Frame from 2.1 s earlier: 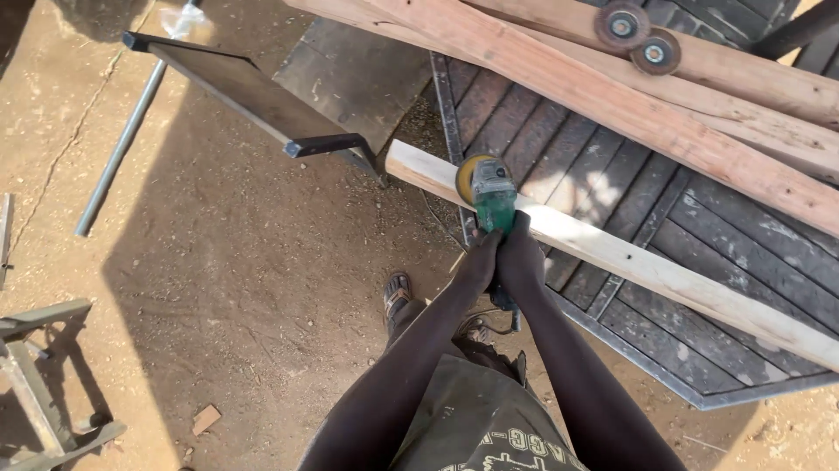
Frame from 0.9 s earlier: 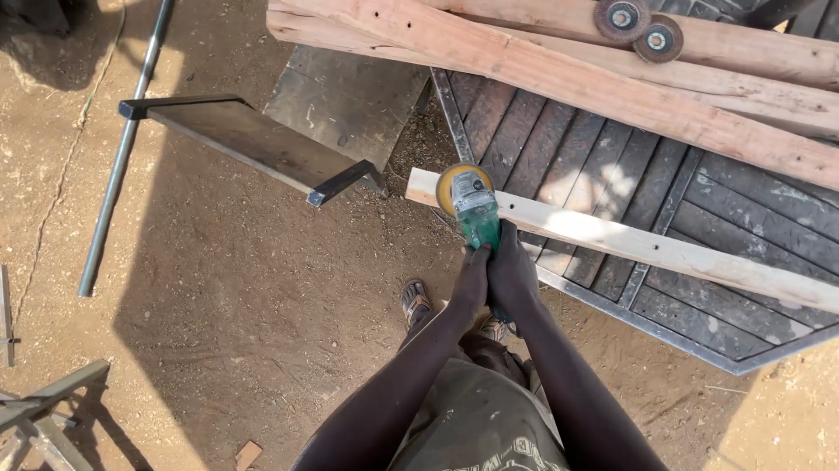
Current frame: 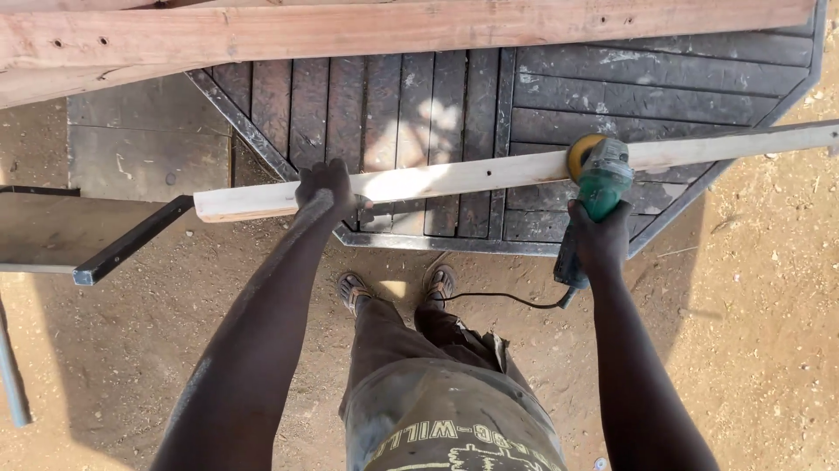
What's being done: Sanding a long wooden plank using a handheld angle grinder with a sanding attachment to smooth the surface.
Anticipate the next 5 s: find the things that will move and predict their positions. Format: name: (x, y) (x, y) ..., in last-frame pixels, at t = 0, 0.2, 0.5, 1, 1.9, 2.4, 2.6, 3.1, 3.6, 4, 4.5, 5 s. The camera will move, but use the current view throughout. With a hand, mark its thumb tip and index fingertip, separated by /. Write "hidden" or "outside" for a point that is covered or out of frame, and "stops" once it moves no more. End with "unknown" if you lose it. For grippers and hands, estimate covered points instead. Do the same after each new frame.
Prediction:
green angle grinder with yellow sanding disc: (598, 194) (533, 189) (467, 203) (648, 187) (588, 211) (581, 205) (511, 214) (666, 198) (509, 199) (649, 186) (486, 201) (640, 201)
long pale wooden plank: (603, 160) (602, 157) (593, 160) (598, 162) (605, 159) (608, 159) (610, 159) (610, 159) (613, 159) (610, 161) (617, 162) (607, 177)
left hand: (363, 204)/(331, 176) (359, 201)/(316, 168) (344, 197)/(322, 174) (335, 196)/(322, 178) (341, 180)/(320, 173) (334, 202)/(326, 177) (333, 199)/(321, 178) (336, 203)/(323, 181) (341, 203)/(325, 179) (337, 200)/(328, 181) (337, 197)/(327, 181) (342, 192)/(332, 195)
right hand: (570, 202)/(607, 206) (508, 208)/(549, 197) (465, 238)/(491, 208) (624, 202)/(662, 199) (569, 236)/(603, 220) (557, 227)/(593, 213) (509, 249)/(533, 218) (641, 207)/(679, 209) (507, 235)/(533, 204) (624, 202)/(664, 197) (483, 238)/(510, 210) (610, 211)/(650, 212)

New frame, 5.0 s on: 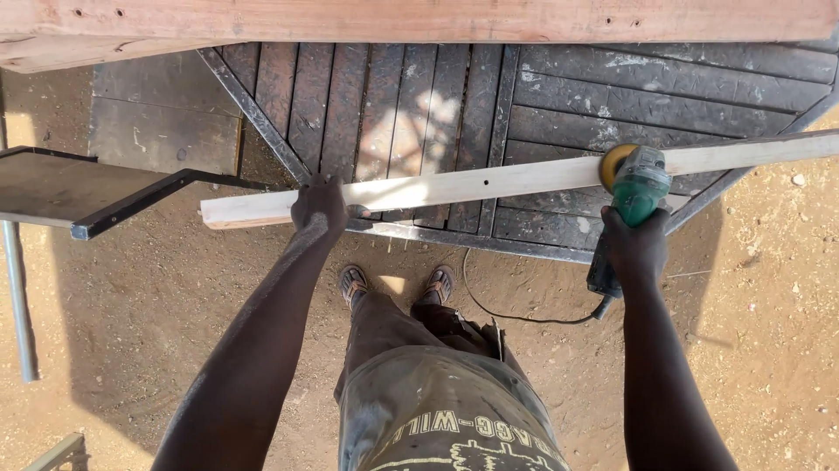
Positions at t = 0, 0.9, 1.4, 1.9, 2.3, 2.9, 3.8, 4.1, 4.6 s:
green angle grinder with yellow sanding disc: (633, 200) (348, 251) (359, 237) (245, 253) (235, 260) (364, 256) (431, 262) (545, 236) (673, 203)
long pale wooden plank: (596, 170) (464, 220) (428, 224) (428, 224) (428, 224) (429, 218) (459, 217) (528, 227) (656, 188)
left hand: (340, 174)/(331, 177) (200, 215)/(222, 220) (181, 233)/(222, 234) (157, 241)/(223, 238) (157, 241)/(223, 237) (226, 227)/(233, 234) (218, 233)/(224, 235) (217, 232)/(208, 233) (493, 201)/(470, 189)
right hand: (601, 209)/(643, 213) (332, 282)/(371, 261) (332, 264)/(380, 249) (237, 289)/(279, 255) (233, 299)/(263, 261) (345, 284)/(385, 265) (411, 288)/(453, 269) (520, 250)/(561, 246) (659, 231)/(688, 213)

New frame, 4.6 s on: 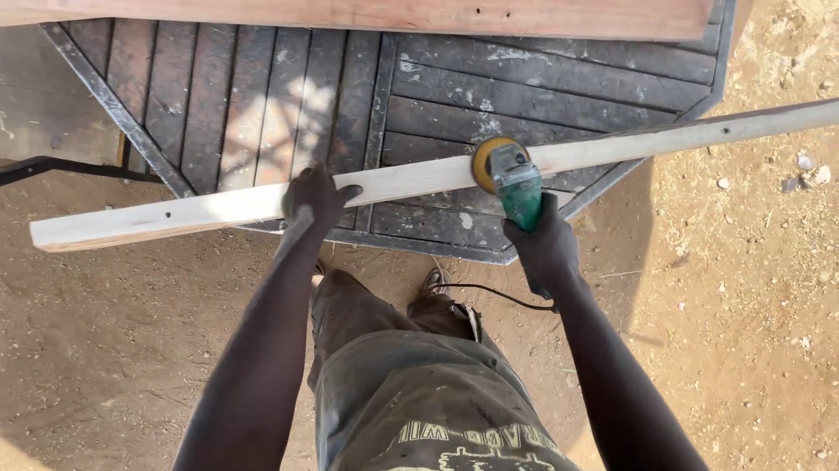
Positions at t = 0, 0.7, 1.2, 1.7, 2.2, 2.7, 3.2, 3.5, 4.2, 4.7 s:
green angle grinder with yellow sanding disc: (518, 194) (531, 203) (633, 196) (492, 189) (676, 171) (475, 184) (657, 188) (513, 202) (602, 182) (615, 186)
long pale wooden plank: (459, 173) (493, 168) (498, 164) (495, 163) (493, 160) (502, 162) (496, 161) (512, 156) (494, 162) (422, 154)
left hand: (355, 193)/(328, 179) (378, 206)/(365, 187) (404, 201)/(366, 174) (400, 192)/(366, 174) (408, 203)/(367, 175) (400, 204)/(366, 173) (399, 198)/(366, 175) (409, 197)/(368, 170) (435, 203)/(429, 165) (310, 216)/(312, 181)
right hand: (502, 223)/(535, 205) (523, 236)/(550, 218) (611, 211)/(645, 211) (492, 225)/(514, 194) (655, 178)/(687, 187) (476, 221)/(498, 190) (634, 199)/(672, 202) (515, 237)/(541, 210) (582, 202)/(617, 198) (595, 205)/(631, 198)

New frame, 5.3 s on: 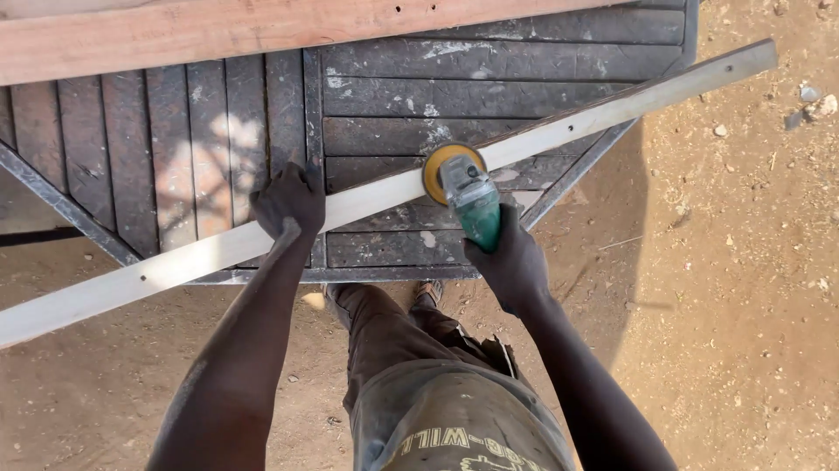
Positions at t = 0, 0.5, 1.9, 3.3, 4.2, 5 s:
green angle grinder with yellow sanding disc: (473, 205) (593, 178) (428, 214) (593, 177) (402, 246) (455, 210)
long pale wooden plank: (334, 211) (335, 207) (329, 211) (322, 215) (309, 218) (291, 230)
left hand: (313, 154)/(303, 184) (319, 159)/(307, 184) (301, 169)/(299, 180) (287, 157)/(283, 163) (147, 255)/(146, 254) (318, 240)/(312, 205)
right hand: (466, 244)/(497, 217) (571, 200)/(612, 192) (434, 253)/(457, 215) (565, 195)/(609, 191) (399, 284)/(431, 247) (446, 246)/(480, 215)

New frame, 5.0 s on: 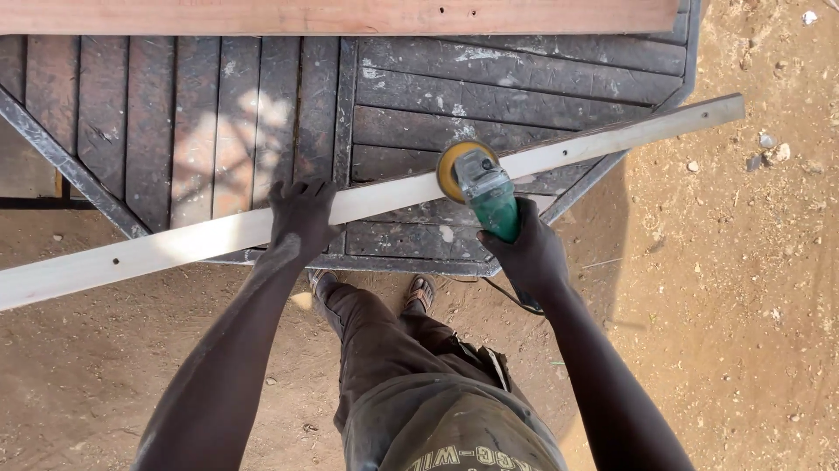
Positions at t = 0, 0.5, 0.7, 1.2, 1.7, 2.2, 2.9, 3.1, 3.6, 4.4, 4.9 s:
green angle grinder with yellow sanding disc: (490, 201) (635, 189) (549, 192) (490, 173) (528, 193) (504, 212) (613, 215) (596, 215) (633, 218) (654, 225) (590, 214)
long pale wooden plank: (312, 215) (246, 224) (235, 229) (256, 220) (302, 230) (303, 234) (300, 231) (311, 228) (310, 228) (305, 231) (319, 227)
left hand: (337, 227)/(335, 192) (272, 194)/(262, 201) (242, 174)/(240, 207) (277, 245)/(242, 198) (329, 244)/(312, 203) (269, 270)/(235, 231) (451, 182)/(437, 190) (443, 171)/(432, 194) stops
right hand: (480, 235)/(512, 209) (609, 197)/(649, 201) (530, 216)/(565, 207) (478, 204)/(512, 180) (512, 215)/(544, 201) (489, 237)/(523, 209) (592, 233)/(626, 227) (575, 238)/(608, 229) (613, 236)/(646, 230) (631, 238)/(666, 238) (582, 246)/(611, 224)

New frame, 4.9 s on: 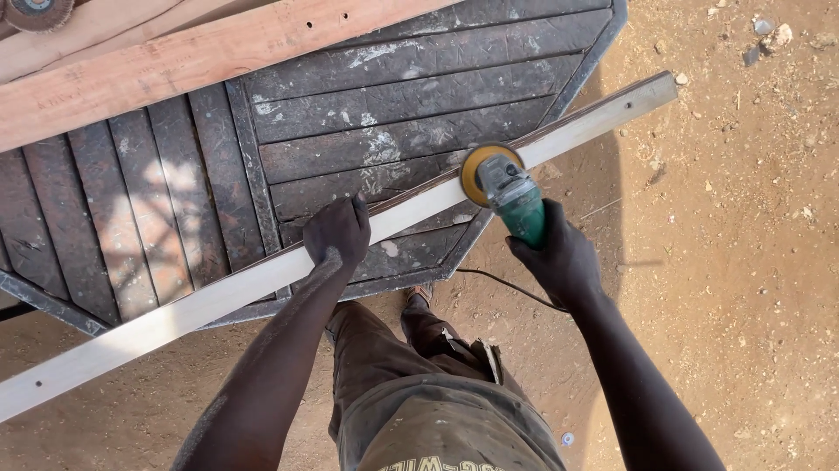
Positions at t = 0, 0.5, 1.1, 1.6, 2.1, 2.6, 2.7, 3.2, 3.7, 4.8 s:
green angle grinder with yellow sanding disc: (515, 207) (560, 177) (639, 162) (666, 153) (708, 124) (704, 129) (735, 122) (707, 146) (697, 154) (682, 154)
long pale wooden plank: (252, 284) (253, 281) (252, 287) (320, 259) (314, 261) (317, 261) (316, 261) (324, 258) (317, 261) (307, 270)
left hand: (362, 195)/(360, 217) (363, 197)/(359, 218) (358, 196)/(357, 213) (458, 152)/(457, 161) (453, 157)/(448, 161) (453, 158)/(446, 163) (451, 159)/(444, 167) (457, 157)/(449, 166) (451, 159)/(444, 168) (447, 158)/(443, 166)
right hand: (512, 244)/(541, 211) (544, 207)/(579, 186) (618, 188)/(658, 175) (660, 187)/(686, 160) (691, 148)/(723, 134) (694, 160)/(722, 137) (718, 146)/(749, 131) (691, 173)/(720, 157) (689, 183)/(713, 161) (673, 186)/(699, 164)

